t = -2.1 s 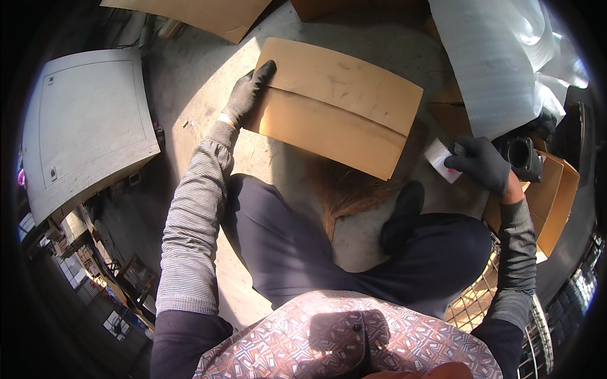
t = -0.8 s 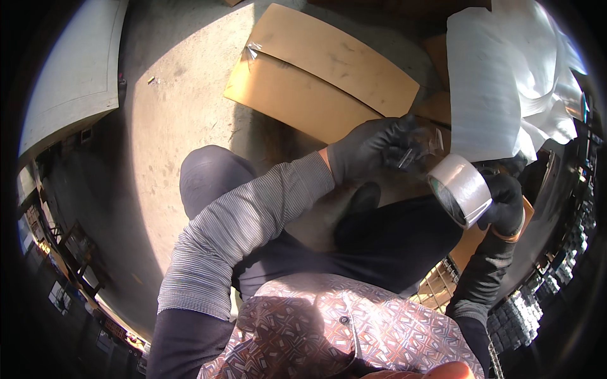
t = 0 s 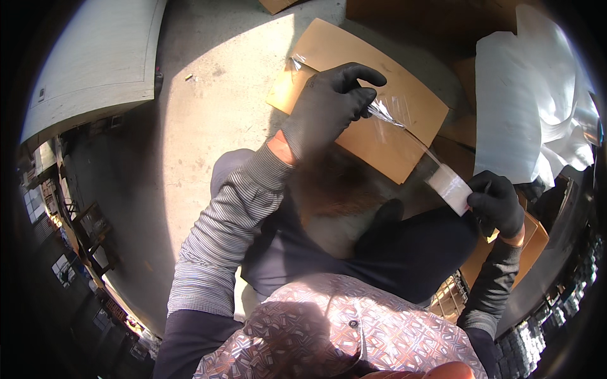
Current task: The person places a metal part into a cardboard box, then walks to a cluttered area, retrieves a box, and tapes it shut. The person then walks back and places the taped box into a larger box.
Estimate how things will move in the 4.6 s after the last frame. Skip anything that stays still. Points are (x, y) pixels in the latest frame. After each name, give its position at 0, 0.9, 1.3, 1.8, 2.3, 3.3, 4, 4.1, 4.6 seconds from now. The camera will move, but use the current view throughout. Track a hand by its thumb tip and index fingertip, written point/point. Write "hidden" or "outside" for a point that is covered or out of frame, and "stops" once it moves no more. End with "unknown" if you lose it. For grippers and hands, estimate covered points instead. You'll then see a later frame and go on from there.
roll of clear packing tape: (450, 189) (465, 170) (475, 182) (490, 199) (526, 179) (501, 143) (492, 138) (493, 140) (454, 183)
scrap of clear tape: (389, 118) (242, 112) (235, 110) (226, 108) stops
left hand: (372, 93)/(381, 82) (234, 61)/(233, 57) (312, 83)/(325, 62) (444, 155)/(455, 185) (442, 198)/(450, 163) (459, 166)/(447, 137) (439, 143)/(439, 134) (435, 137)/(434, 128) (384, 114)/(382, 111)
right hand: (474, 199)/(472, 191) (488, 180)/(484, 171) (499, 193)/(499, 181) (509, 211)/(514, 195) (543, 189)/(537, 160) (486, 169)/(499, 149) (491, 167)/(499, 143) (488, 167)/(496, 143) (471, 175)/(473, 158)

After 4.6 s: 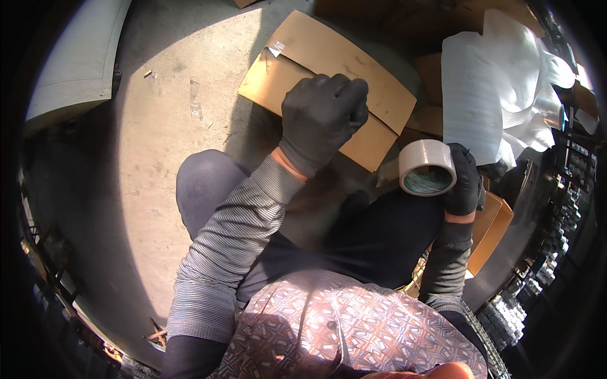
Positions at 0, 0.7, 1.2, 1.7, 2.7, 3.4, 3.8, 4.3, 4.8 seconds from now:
brown cardboard box: (328, 81) (328, 81) (328, 81) (328, 81) (328, 81) (336, 81) (363, 88) (375, 98) (388, 105)
roll of clear packing tape: (427, 168) (421, 160) (394, 150) (377, 113) (360, 111) (355, 108) (393, 136) (421, 163) (384, 165)
left hand: (365, 104)/(364, 100) (374, 146)/(381, 154) (276, 35)/(273, 40) (250, 32)/(250, 37) (252, 39)/(250, 43) (291, 27)/(269, 29) (296, 28)/(265, 25) (293, 26)/(265, 24) (296, 27)/(269, 15)
right hand: (443, 159)/(443, 144) (451, 151)/(440, 145) (407, 148)/(410, 148) (383, 101)/(384, 107) (357, 86)/(353, 81) (349, 96)/(345, 87) (387, 132)/(377, 110) (415, 158)/(412, 153) (379, 152)/(375, 147)

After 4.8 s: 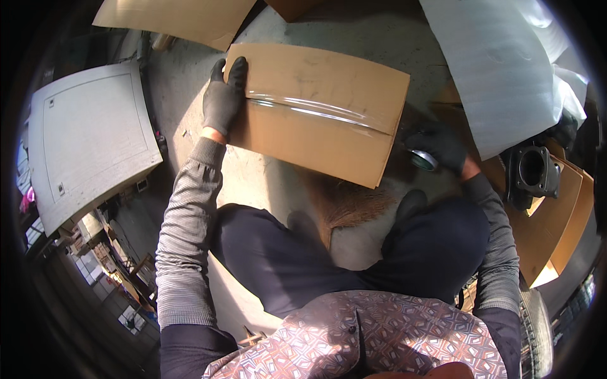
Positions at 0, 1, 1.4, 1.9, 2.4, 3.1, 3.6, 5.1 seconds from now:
brown cardboard box: (315, 112) (329, 97) (324, 96) (329, 98) (177, 99) (171, 111) (179, 105) (176, 132)
roll of clear packing tape: (423, 158) (401, 161) (396, 158) (415, 155) (421, 163) (394, 135) (406, 74) hidden
left hand: (243, 61)/(226, 59) (385, 177)/(377, 154) (386, 178)/(377, 154) (366, 166)/(353, 153) (296, 140)/(301, 123) (173, 69)/(156, 70) (141, 110)/(128, 129) (185, 179)/(184, 189)
right hand: (410, 144)/(408, 139) (397, 142)/(387, 139) (387, 132)/(378, 132) (415, 144)/(413, 136) (424, 157)/(421, 149) (392, 127)/(386, 117) (428, 100)/(424, 37) unknown

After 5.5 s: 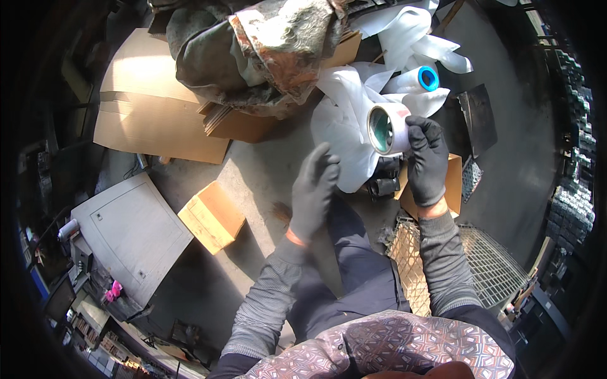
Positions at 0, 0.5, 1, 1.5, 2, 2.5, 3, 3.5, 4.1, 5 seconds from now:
brown cardboard box: (211, 218) (211, 218) (211, 218) (211, 218) (211, 218) (211, 218) (211, 218) (211, 218) (211, 218) (224, 226)
roll of clear packing tape: (389, 129) (373, 171) (258, 249) (212, 310) (212, 293) (224, 262) (299, 142) (399, 87) hidden hidden
left hand: (330, 177)/(323, 157) (381, 208)/(368, 166) (280, 270)/(279, 251) (193, 309)/(201, 298) (193, 290)/(192, 283) (208, 250)/(196, 235) (300, 154)/(278, 130) (332, 148)/(325, 140) (269, 245)/(268, 242) (241, 239)/(244, 235)
right hand: (413, 129)/(408, 121) (396, 179)/(392, 170) (302, 270)/(304, 255) (233, 303)/(217, 279) (211, 283)/(200, 274) (226, 257)/(209, 245) (317, 163)/(307, 164) (382, 81)/(379, 83) (362, 11)/(366, 10) (210, 209)/(203, 197)

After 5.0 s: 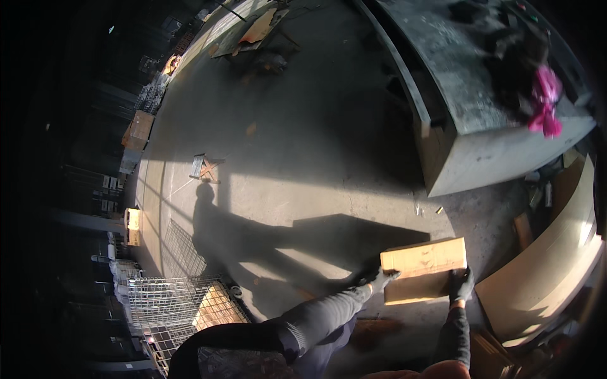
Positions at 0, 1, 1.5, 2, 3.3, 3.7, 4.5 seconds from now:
brown cardboard box: (424, 270) (243, 30) outside outside outside stops
left hand: (392, 268)/(392, 264) (218, 47)/(213, 49) outside outside outside outside outside
right hand: (452, 272)/(468, 267) (285, 27)/(297, 26) outside outside outside outside outside

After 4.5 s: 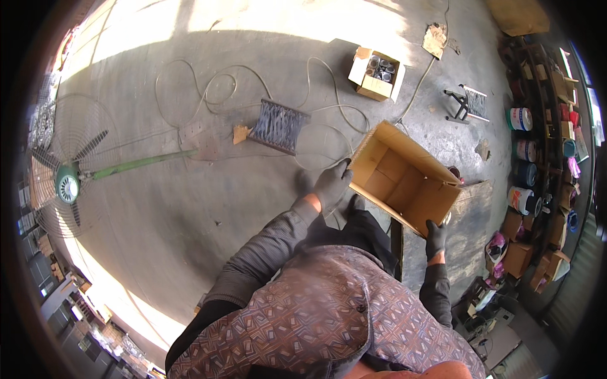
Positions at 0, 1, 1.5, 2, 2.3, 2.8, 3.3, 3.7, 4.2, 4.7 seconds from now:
brown cardboard box: (403, 178) (340, 32) (344, 17) (351, 29) (344, 35) (344, 35) hidden hidden hidden hidden
left hand: (350, 172)/(348, 162) (238, 112)/(240, 125) (228, 35)/(225, 44) (236, 25)/(234, 30) (228, 41)/(228, 46) (203, 54)/(203, 57) (166, 51)/(169, 55) (162, 45)/(168, 43) (94, 71)/(97, 71) (97, 70)/(98, 67)
right hand: (430, 221)/(427, 218) (351, 57)/(352, 63) (340, 35)/(340, 39) (336, 43)/(339, 50) (328, 52)/(327, 56) (333, 34)/(339, 34) outside outside (149, 2)/(150, 3) (97, 28)/(98, 29)

